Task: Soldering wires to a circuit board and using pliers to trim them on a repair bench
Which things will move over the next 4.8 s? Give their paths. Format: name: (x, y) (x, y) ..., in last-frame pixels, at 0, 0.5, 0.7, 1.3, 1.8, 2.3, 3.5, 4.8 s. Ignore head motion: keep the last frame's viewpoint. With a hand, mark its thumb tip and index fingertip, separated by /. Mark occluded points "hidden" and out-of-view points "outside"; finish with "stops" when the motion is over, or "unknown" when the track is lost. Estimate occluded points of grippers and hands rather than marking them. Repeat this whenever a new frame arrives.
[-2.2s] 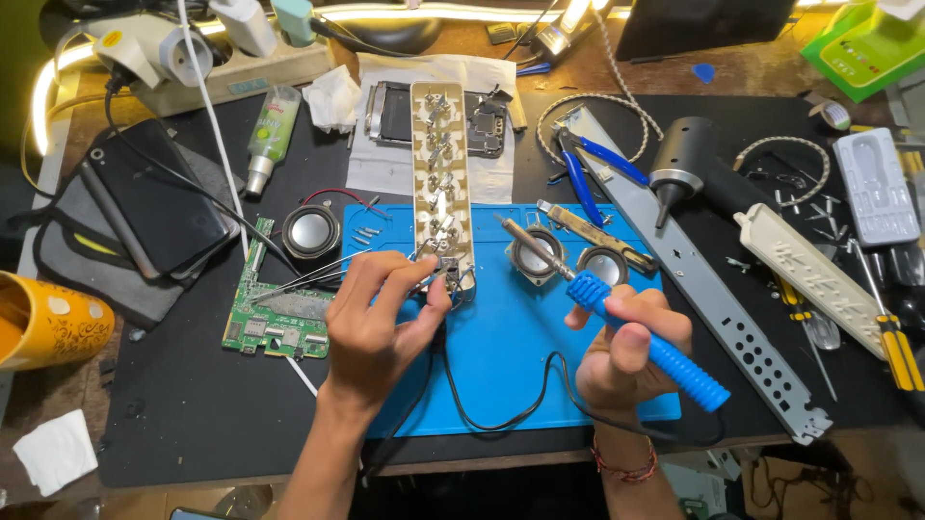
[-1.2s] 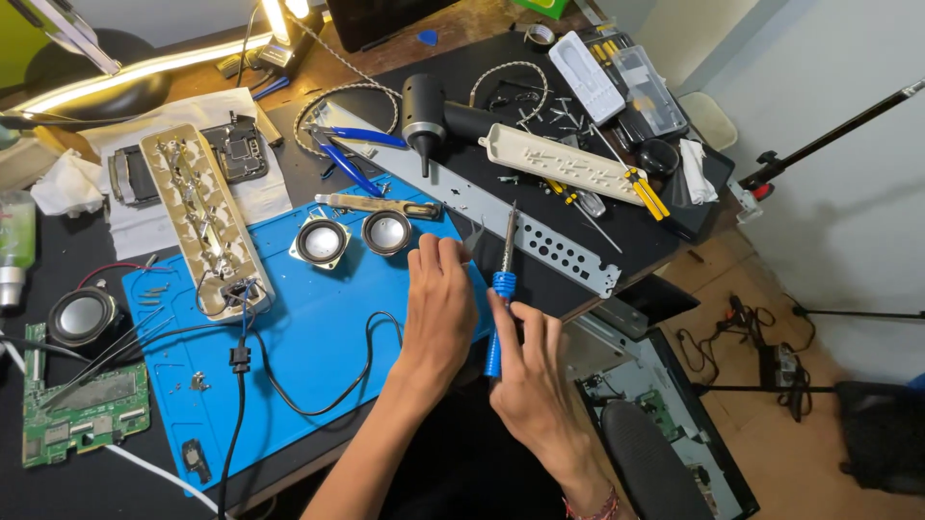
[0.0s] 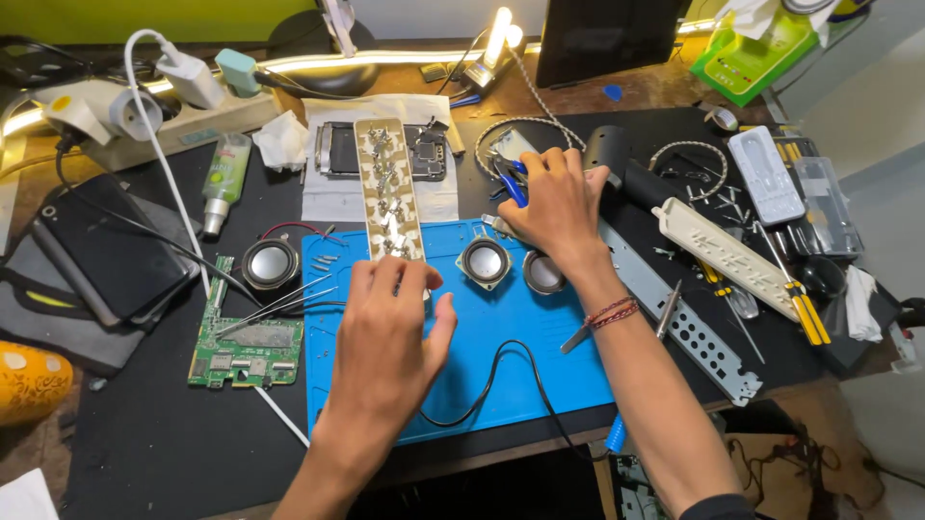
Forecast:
blue-handled cutting pliers: (509, 176) (486, 193) (441, 236) (455, 272) (450, 284) (445, 285) (446, 266) (448, 267)
left hand: (438, 297)/(437, 287) (384, 281)/(391, 271) (377, 274)/(380, 265) (354, 269)/(356, 257) (357, 265)/(349, 256) (357, 267)/(348, 254) (345, 266)/(342, 249) (346, 264)/(341, 250)
right hand: (514, 201)/(525, 165) (468, 198)/(456, 174) (435, 243)/(427, 235) (439, 273)/(447, 271) (436, 294)/(432, 283) (428, 296)/(438, 284) (431, 270)/(424, 258) (434, 268)/(432, 263)

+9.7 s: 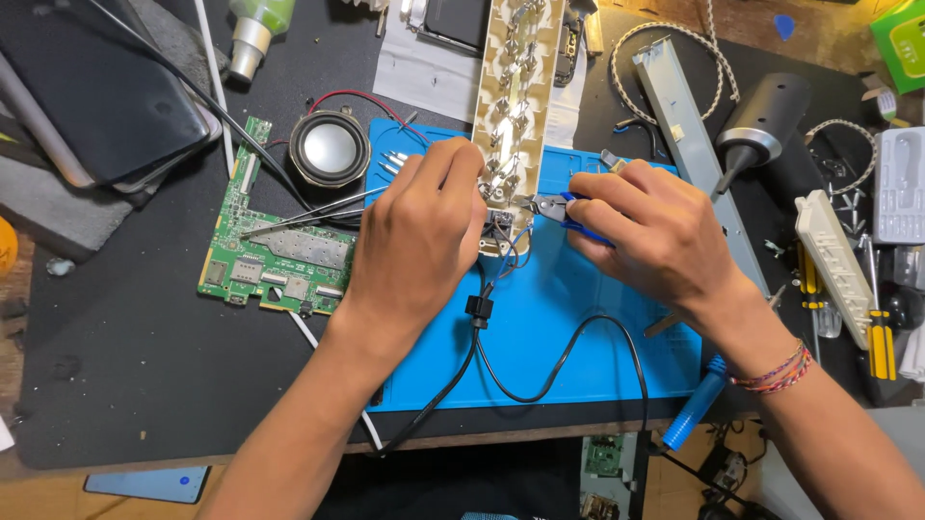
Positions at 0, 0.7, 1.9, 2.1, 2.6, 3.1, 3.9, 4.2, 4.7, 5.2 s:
blue-handled cutting pliers: (575, 218) (579, 222) (578, 225) (574, 224) (577, 223) (581, 237) (586, 241) (599, 245) (596, 248) (592, 248)
opened beige power strip: (516, 113) (528, 111) (529, 111) (527, 111) (528, 113) (532, 115) (542, 122) stops
left hand: (458, 188)/(470, 181) (475, 187)/(484, 182) (475, 190)/(488, 180) (472, 190)/(489, 179) (473, 192)/(489, 177) (473, 188)/(483, 187) (479, 188)/(487, 191) (480, 195)/(489, 192) stops
right hand: (569, 205)/(582, 214) (578, 211)/(581, 203) (577, 214)/(579, 206) (574, 214)/(581, 207) (585, 203)/(585, 212) (574, 238)/(574, 231) (578, 250)/(588, 233) (594, 256)/(594, 234) (589, 263)/(591, 233) (584, 265)/(583, 232)

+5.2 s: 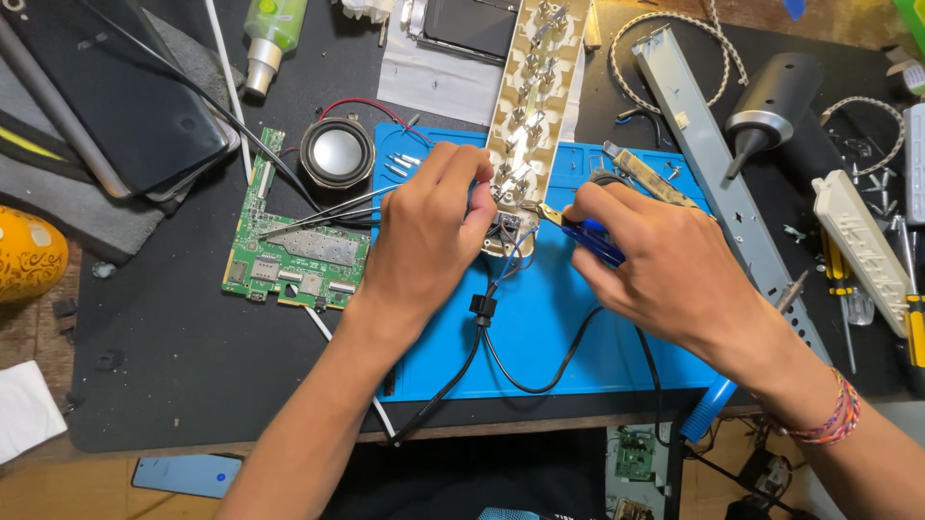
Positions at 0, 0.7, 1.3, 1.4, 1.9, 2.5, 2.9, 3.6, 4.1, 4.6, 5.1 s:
left hand: (472, 191)/(482, 183) (478, 191)/(484, 186) (479, 195)/(485, 186) (480, 195)/(485, 186) (483, 197)/(488, 190) (487, 203)/(493, 195) stops
right hand: (580, 251)/(578, 218) (586, 249)/(580, 238) (580, 247)/(585, 246) (583, 251)/(582, 245) (592, 252)/(600, 242) (595, 253)/(601, 243) (589, 248)/(593, 246) (595, 244)/(596, 248) (601, 246)/(593, 236) stops

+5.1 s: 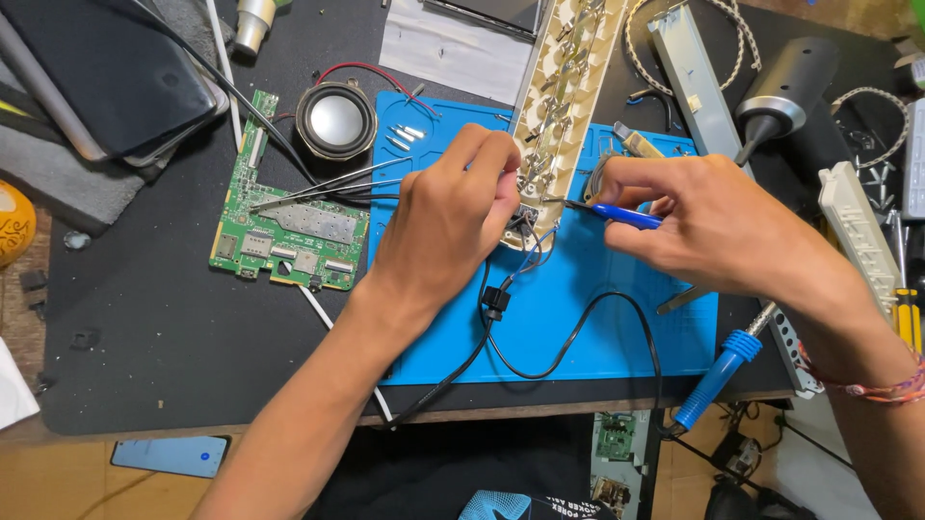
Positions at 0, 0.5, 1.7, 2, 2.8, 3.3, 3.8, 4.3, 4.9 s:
blue-handled cutting pliers: (614, 214) (616, 218) (609, 225) (607, 226) (612, 229) (608, 238) (608, 240) (609, 240) (608, 232)
right hand: (613, 232)/(612, 221) (615, 235)/(604, 226) (608, 245)/(613, 241) (613, 240)/(619, 243) (603, 242)/(610, 242) (601, 241)/(612, 248) (604, 247)/(611, 248) (608, 253)/(610, 246) (610, 251)/(614, 243)

